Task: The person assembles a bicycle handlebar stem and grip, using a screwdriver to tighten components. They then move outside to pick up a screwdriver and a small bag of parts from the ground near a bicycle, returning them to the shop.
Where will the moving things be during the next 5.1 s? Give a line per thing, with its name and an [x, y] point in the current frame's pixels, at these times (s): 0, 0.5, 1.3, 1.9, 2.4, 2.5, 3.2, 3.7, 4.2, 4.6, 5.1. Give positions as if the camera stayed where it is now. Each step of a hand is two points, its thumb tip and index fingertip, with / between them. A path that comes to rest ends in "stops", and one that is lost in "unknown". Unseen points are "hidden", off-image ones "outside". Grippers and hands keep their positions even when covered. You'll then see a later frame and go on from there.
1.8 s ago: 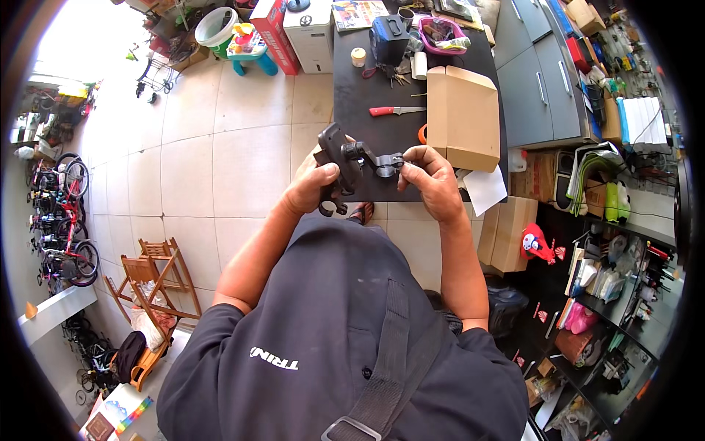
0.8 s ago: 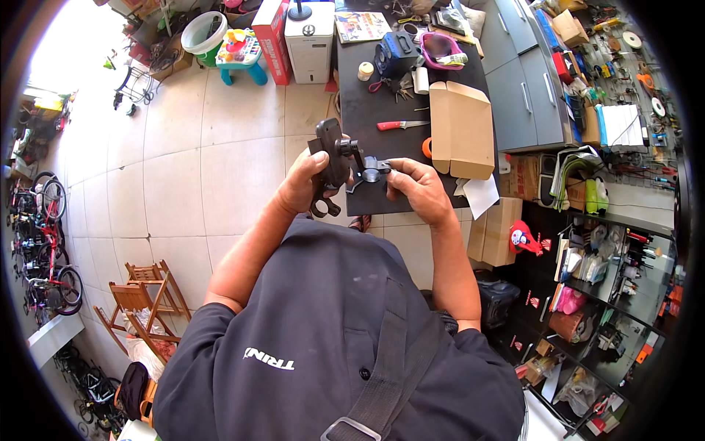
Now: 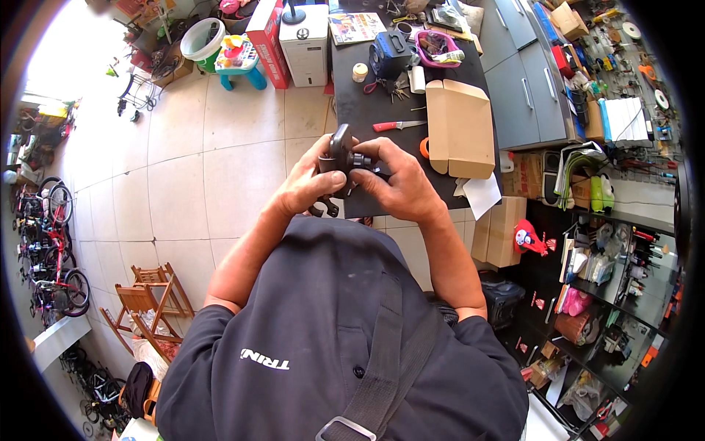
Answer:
black phone holder cradle: [339, 158] [343, 156] [345, 161] [348, 161] [355, 162] [354, 163] [346, 160] [354, 162] [352, 163] [347, 161] [334, 157]
black ball-joint mount arm: [370, 165] [375, 165] [368, 168] [376, 174] [376, 174] [374, 176] [370, 170] [373, 171] [376, 172] [374, 173] [394, 163]
left hand: [340, 180]/[353, 142] [344, 178]/[353, 143] [348, 185]/[352, 149] [353, 188]/[353, 145] [362, 196]/[353, 147] [359, 197]/[352, 148] [351, 181]/[352, 147] [357, 193]/[356, 150] [353, 190]/[355, 152] [368, 181]/[357, 155] [335, 167]/[358, 124]
right hand: [357, 174]/[360, 151] [361, 177]/[363, 151] [359, 186]/[362, 163] [362, 183]/[367, 154] [370, 183]/[370, 152] [369, 180]/[366, 152] [361, 179]/[359, 152] [366, 183]/[364, 164] [366, 183]/[367, 160] [366, 182]/[365, 172] [388, 167]/[379, 155]

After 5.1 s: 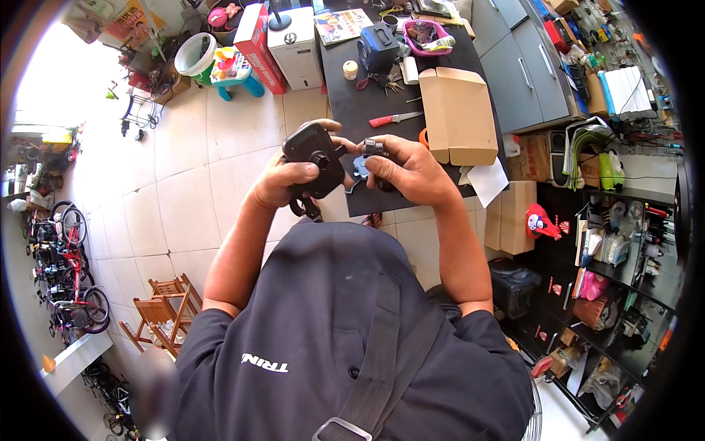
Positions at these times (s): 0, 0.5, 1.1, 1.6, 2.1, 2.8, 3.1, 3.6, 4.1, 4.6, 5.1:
black phone holder cradle: [314, 158] [338, 177] [339, 171] [341, 171] [341, 169] [340, 170] [339, 170] [336, 165] [342, 164] [362, 147] [382, 144]
black ball-joint mount arm: [377, 158] [374, 161] [368, 169] [372, 170] [374, 167] [368, 170] [380, 189] [381, 196] [398, 193] [427, 205] [428, 212]
black handlebar ring clamp arm: [303, 204] [324, 211] [327, 209] [328, 210] [330, 210] [329, 212] [329, 209] [329, 204] [334, 197] [351, 164] [363, 185]
left hand: [313, 168]/[337, 122] [348, 156]/[358, 149] [323, 126]/[357, 145] [326, 128]/[353, 144] [319, 123]/[356, 142] [319, 124]/[355, 145] [318, 124]/[355, 144] [310, 122]/[346, 138] [334, 125]/[350, 147] [378, 131]/[362, 143] [390, 141]/[377, 138]
right hand: [369, 162]/[361, 151] [362, 169]/[359, 144] [361, 180]/[355, 152] [359, 177]/[365, 162] [365, 182]/[359, 161] [361, 177]/[355, 161] [373, 171]/[366, 171] [373, 172]/[360, 182] [405, 161]/[383, 179] [437, 195]/[427, 195] [434, 206]/[431, 205]

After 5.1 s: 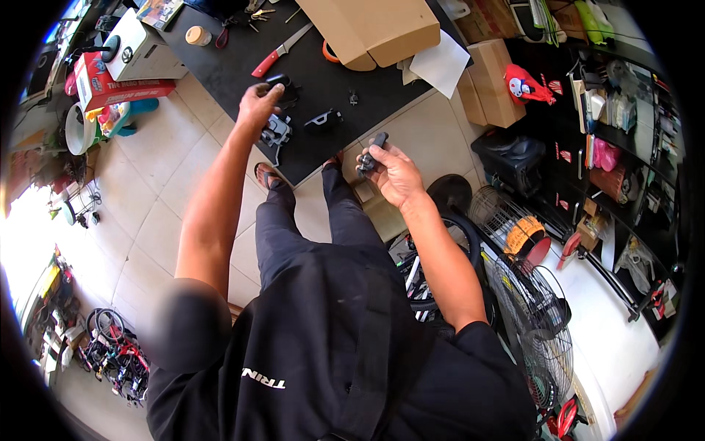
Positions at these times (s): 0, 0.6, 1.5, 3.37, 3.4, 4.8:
black ball-joint mount arm: [371, 155] [341, 156] [308, 186] [156, 340] [156, 343] [147, 337]
black handlebar ring clamp arm: [274, 168] [307, 211] hidden [205, 354] [205, 355] [197, 351]
small screw with black knob: hidden hidden hidden [162, 335] [167, 338] [157, 314]
left hand: [283, 87]/[270, 87] [334, 164]/[337, 153] [313, 194]/[304, 174] [152, 332]/[151, 327] [152, 335]/[149, 329] [149, 335]/[142, 325]
right hand: [376, 145]/[372, 144] [343, 136]/[337, 145] [333, 180]/[321, 171] [174, 341]/[153, 325] [172, 343]/[151, 324] [166, 317]/[156, 312]

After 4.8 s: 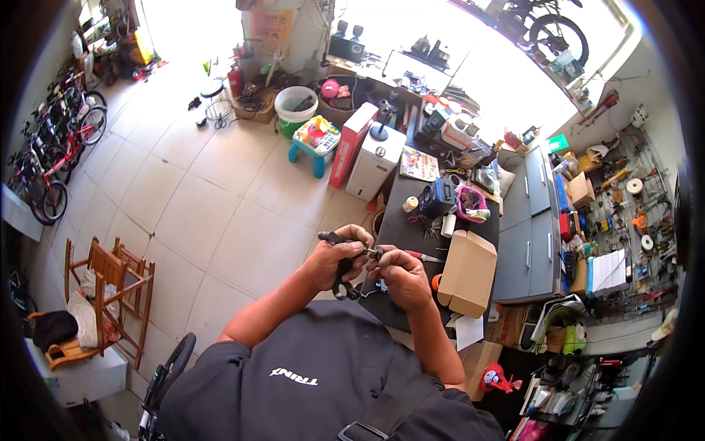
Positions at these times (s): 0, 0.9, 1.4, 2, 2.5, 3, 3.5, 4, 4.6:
black ball-joint mount arm: [334, 239] [345, 239] [346, 238] [350, 244] [348, 246] [347, 244] stops
left hand: [358, 245]/[364, 239] [369, 245]/[375, 241] [369, 245]/[372, 241] [375, 251]/[376, 246] [373, 250]/[374, 245] stops

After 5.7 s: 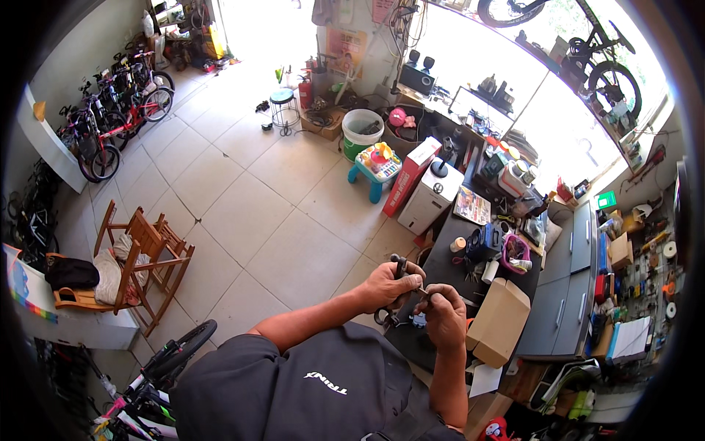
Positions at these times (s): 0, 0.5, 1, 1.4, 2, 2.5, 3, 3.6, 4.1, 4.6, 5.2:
black ball-joint mount arm: [400, 266] [401, 274] [396, 272] [396, 268] [380, 260] [354, 262] [353, 274] stops
black handlebar ring clamp arm: [384, 315] [384, 315] [383, 317] [384, 315] [375, 305] [358, 305] [360, 318] stops
small screw with black knob: [426, 292] [428, 295] [424, 293] [425, 291] [413, 280] [385, 271] [390, 284] [393, 284] [391, 284] [394, 280] [391, 285]
left hand: [419, 277]/[421, 279] [420, 281]/[420, 277] [417, 281]/[416, 277] [419, 280]/[415, 277] [407, 271]/[401, 263] [379, 266]/[372, 260] [382, 279]/[373, 272] stops
right hand: [436, 296]/[433, 289] [432, 295]/[429, 287] [430, 298]/[428, 290] [430, 296]/[428, 288] [418, 283]/[418, 274] [392, 270]/[385, 268] [396, 286]/[390, 280] [397, 281]/[393, 270] [396, 287]/[391, 276] [396, 289]/[391, 277] [398, 281]/[389, 276]

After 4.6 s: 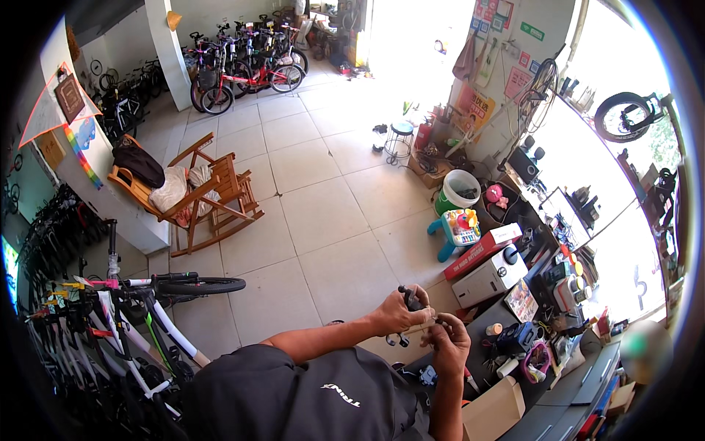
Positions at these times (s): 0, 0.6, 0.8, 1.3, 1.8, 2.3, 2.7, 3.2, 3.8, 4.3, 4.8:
black ball-joint mount arm: [410, 298] [410, 300] [412, 298] [410, 302] [414, 303] [411, 301] [415, 317] [415, 302] [413, 297] [427, 297] [429, 299]
small screw with black knob: [439, 321] [436, 323] [436, 321] [437, 327] hidden hidden hidden hidden [416, 325] [428, 325] [429, 324]
left hand: [432, 312]/[425, 305] [430, 313]/[425, 304] [432, 315]/[426, 307] [430, 319]/[426, 309] [436, 324]/[432, 318] [432, 321]/[432, 318] [428, 331]/[428, 325] [427, 308]/[423, 314] [425, 301]/[420, 314] [440, 302]/[434, 313] [443, 303]/[435, 317]
right hand: [437, 329]/[438, 318] [444, 321]/[438, 315] [439, 325]/[439, 316] [439, 326]/[437, 316] [438, 329]/[444, 318] [437, 330]/[438, 327] [435, 331]/[428, 328] [424, 334]/[419, 332] [419, 330]/[414, 326] [425, 332]/[421, 331] [426, 332]/[425, 332]

